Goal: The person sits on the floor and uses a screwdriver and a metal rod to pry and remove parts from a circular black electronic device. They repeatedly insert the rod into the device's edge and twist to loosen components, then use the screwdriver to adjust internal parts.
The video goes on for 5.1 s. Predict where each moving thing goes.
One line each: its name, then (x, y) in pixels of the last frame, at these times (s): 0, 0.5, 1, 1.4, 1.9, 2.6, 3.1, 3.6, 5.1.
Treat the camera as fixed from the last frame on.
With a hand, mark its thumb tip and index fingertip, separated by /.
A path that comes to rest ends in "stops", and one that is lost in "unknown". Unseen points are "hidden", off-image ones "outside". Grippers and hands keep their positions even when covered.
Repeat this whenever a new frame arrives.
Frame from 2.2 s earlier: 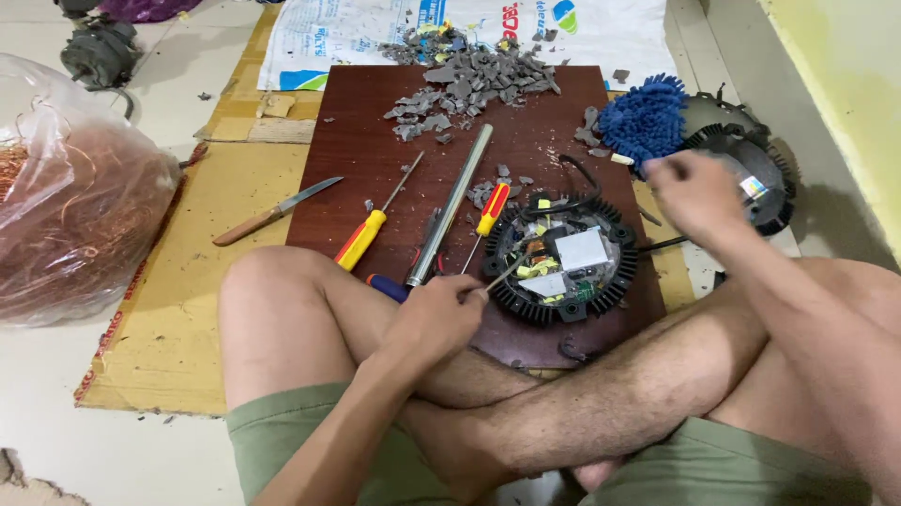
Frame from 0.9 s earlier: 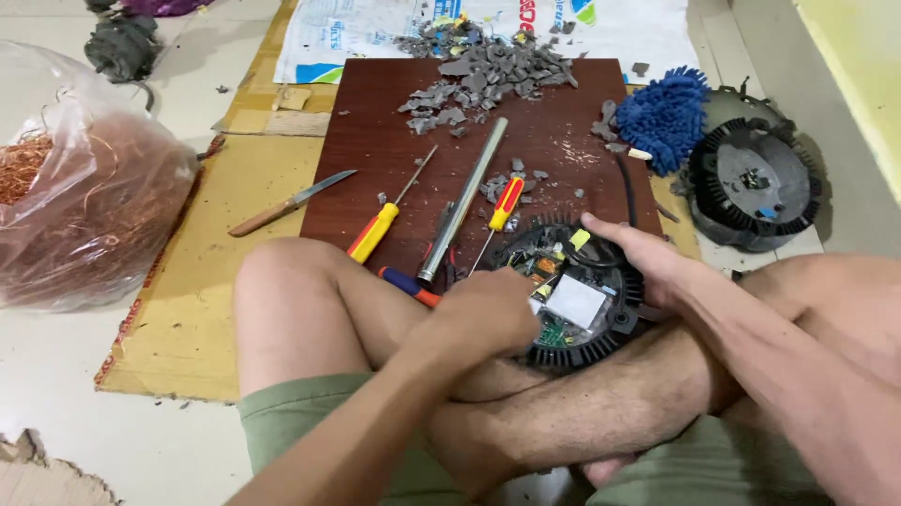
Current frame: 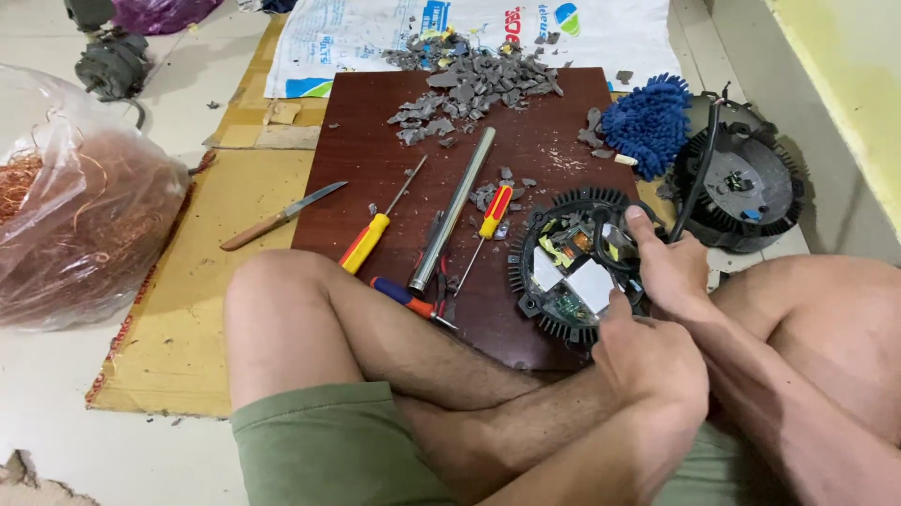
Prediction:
round black finned device with circuit board and cables: (586, 264) (582, 267) (561, 261) (571, 253) (553, 271) (566, 264) (546, 268) (551, 273) (555, 263)
screwdriver with dark blue handle: (615, 287) (615, 288) (521, 277) hidden hidden hidden hidden (547, 294) (567, 331)
left hand: (637, 321)/(618, 290) (647, 329)/(622, 291) (516, 294)/(530, 279) (529, 259)/(530, 258) (512, 261)/(494, 282) (529, 271)/(531, 278) (525, 325)/(528, 320) (532, 340)/(539, 326) (569, 346)/(569, 323)
right hand: (627, 213)/(649, 243) (635, 211)/(647, 248) (601, 229)/(625, 254) (596, 166)/(619, 163) (558, 205)/(574, 220) (583, 211)/(597, 225) (579, 210)/(590, 219) (597, 219)/(597, 227) (623, 212)/(632, 228)

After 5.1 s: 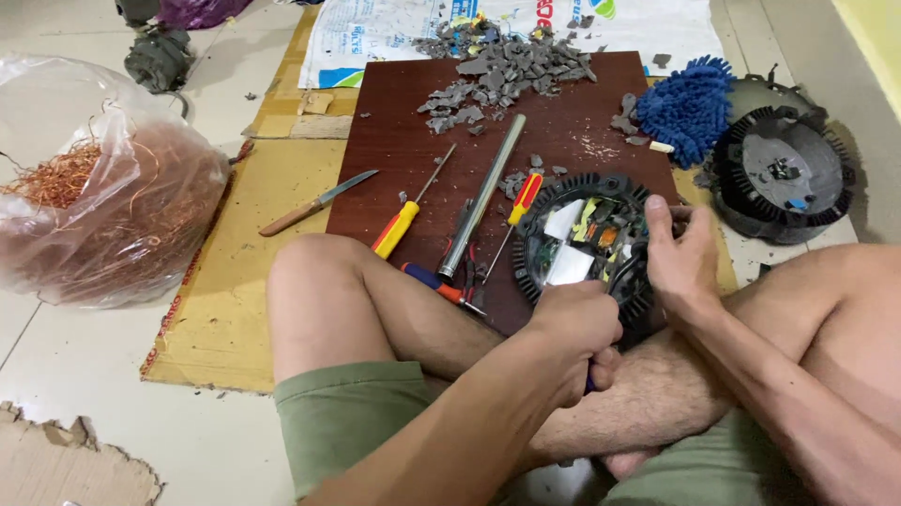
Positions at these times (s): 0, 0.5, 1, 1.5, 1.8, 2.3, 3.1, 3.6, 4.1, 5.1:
round black finned device with circuit board and cables: (586, 250) (593, 241) (592, 240) (589, 240) (592, 239) (589, 246) (590, 247) (584, 250) (574, 259) (570, 273)
screwdriver with dark blue handle: (598, 316) (603, 288) (599, 283) (588, 289) (610, 285) (618, 279) (598, 260) (591, 258) (546, 273) (529, 246)
left hand: (599, 331)/(600, 308) (598, 343)/(604, 297) (588, 323)/(602, 288) (587, 290)/(588, 273) (609, 296)/(624, 281) (621, 324)/(616, 283) (576, 295)/(592, 270) (577, 304)/(588, 267) (545, 292)/(553, 274) (502, 250)/(521, 257)
right hand: (657, 199)/(667, 215) (671, 198)/(682, 219) (666, 196)/(677, 217) (658, 195)/(673, 215) (668, 196)/(680, 218) (665, 194)/(677, 215) (657, 194)/(665, 218) (637, 193)/(646, 213) (575, 243)/(611, 225) (574, 243)/(559, 201)

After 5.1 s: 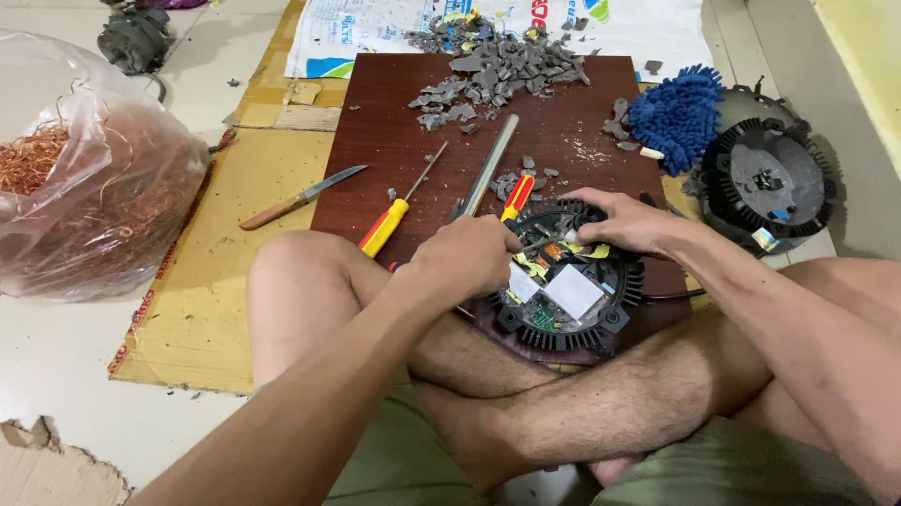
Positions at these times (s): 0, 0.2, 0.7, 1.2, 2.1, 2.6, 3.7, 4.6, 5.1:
round black finned device with circuit board and cables: (566, 278) (566, 275) (587, 274) (595, 274) (565, 291) (564, 284) (561, 275) (561, 293) (560, 293)
screwdriver with dark blue handle: (527, 250) (530, 247) hidden hidden (546, 261) (511, 282) (557, 285) (548, 312) (550, 318)
left hand: (500, 254)/(518, 261) (504, 260)/(513, 260) (552, 279)/(553, 282) (569, 250)/(562, 261) (529, 269)/(519, 271) (507, 299)/(515, 296) (603, 317)/(573, 320) (537, 369)/(544, 331) (550, 378)/(543, 327)
right hand: (570, 248)/(555, 205) (570, 244)/(555, 204) (575, 238)/(559, 199) (588, 244)/(587, 216) (580, 261)/(582, 214) (569, 249)/(563, 209) (569, 244)/(578, 221) (563, 242)/(574, 219) (562, 239)/(570, 218)

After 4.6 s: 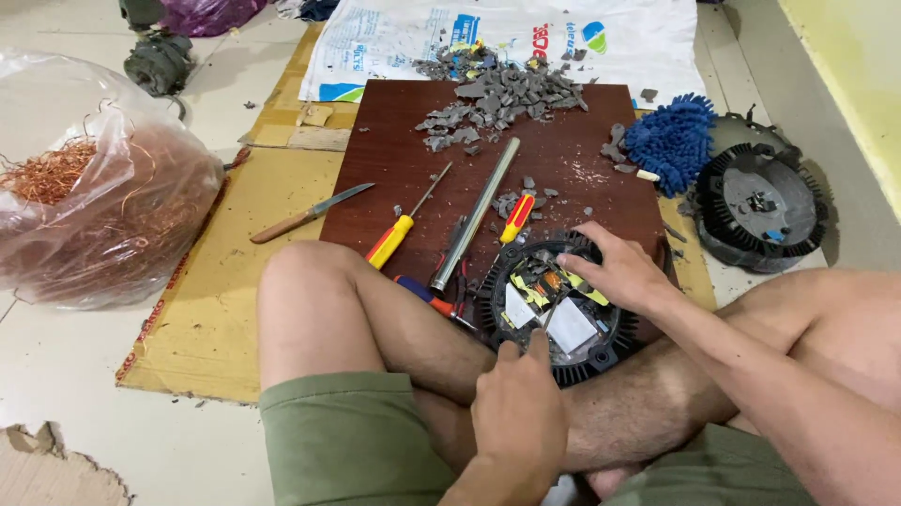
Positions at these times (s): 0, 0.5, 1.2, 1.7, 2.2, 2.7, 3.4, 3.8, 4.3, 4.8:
round black finned device with circuit board and cables: (558, 306) (557, 306) (581, 281) (586, 281) (579, 291) (576, 301) (571, 288) (561, 298) stops
screwdriver with dark blue handle: (545, 323) (547, 330) (567, 296) (569, 275) (553, 301) (527, 310) (513, 293) (494, 297) (531, 264) (491, 317)
left hand: (534, 379)/(541, 342) (547, 389)/(540, 339) (549, 343)/(555, 334) (553, 279)/(554, 285) (542, 311)/(555, 309) (517, 319)/(521, 314) (508, 303)/(512, 296) (485, 308)/(494, 298) (502, 253)/(492, 247) (487, 329)/(492, 315)
right hand: (559, 256)/(570, 235) (558, 253)/(566, 234) (609, 236)/(634, 230) (614, 231)/(635, 232) (601, 241)/(614, 235) (584, 230)/(589, 224) (593, 256)/(614, 237) (575, 255)/(586, 224) (578, 256)/(579, 225) (583, 255)/(579, 237)

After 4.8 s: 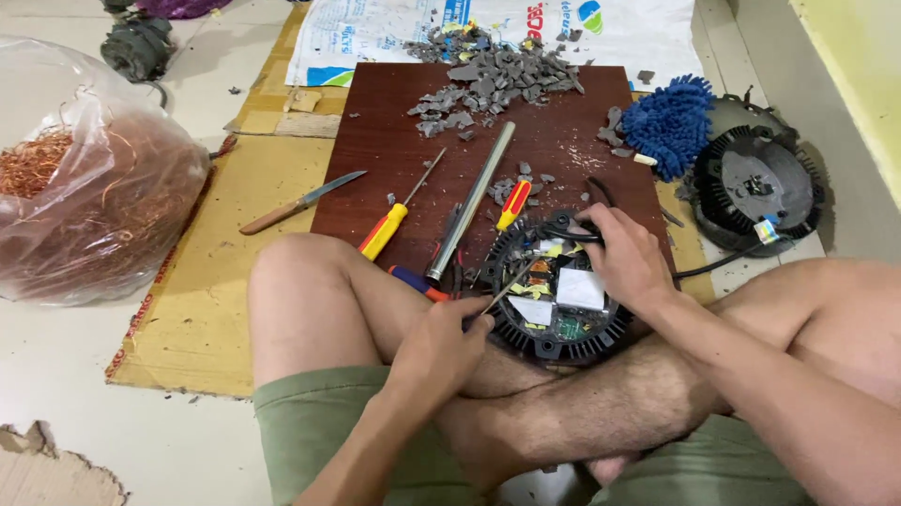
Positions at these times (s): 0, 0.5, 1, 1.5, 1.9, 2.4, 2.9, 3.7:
round black finned device with circuit board and cables: (558, 288) (557, 283) (559, 274) (560, 259) stops
screwdriver with dark blue handle: (490, 306) (504, 277) (470, 293) (479, 321) (495, 301) (495, 300) (504, 299) (483, 313)
left hand: (486, 319)/(491, 305) (482, 295)/(496, 296) (463, 304)/(471, 293) (480, 335)/(483, 318) (481, 306)/(491, 301) (478, 306)/(490, 300) (491, 307)/(510, 310) (463, 314)/(488, 322)
right hand: (582, 242)/(578, 223) (574, 258)/(578, 222) (570, 237)/(603, 203) (560, 218)/(558, 156) (554, 277)/(610, 196) (566, 268)/(597, 191) (594, 220)/(621, 226) (597, 218)/(619, 218)

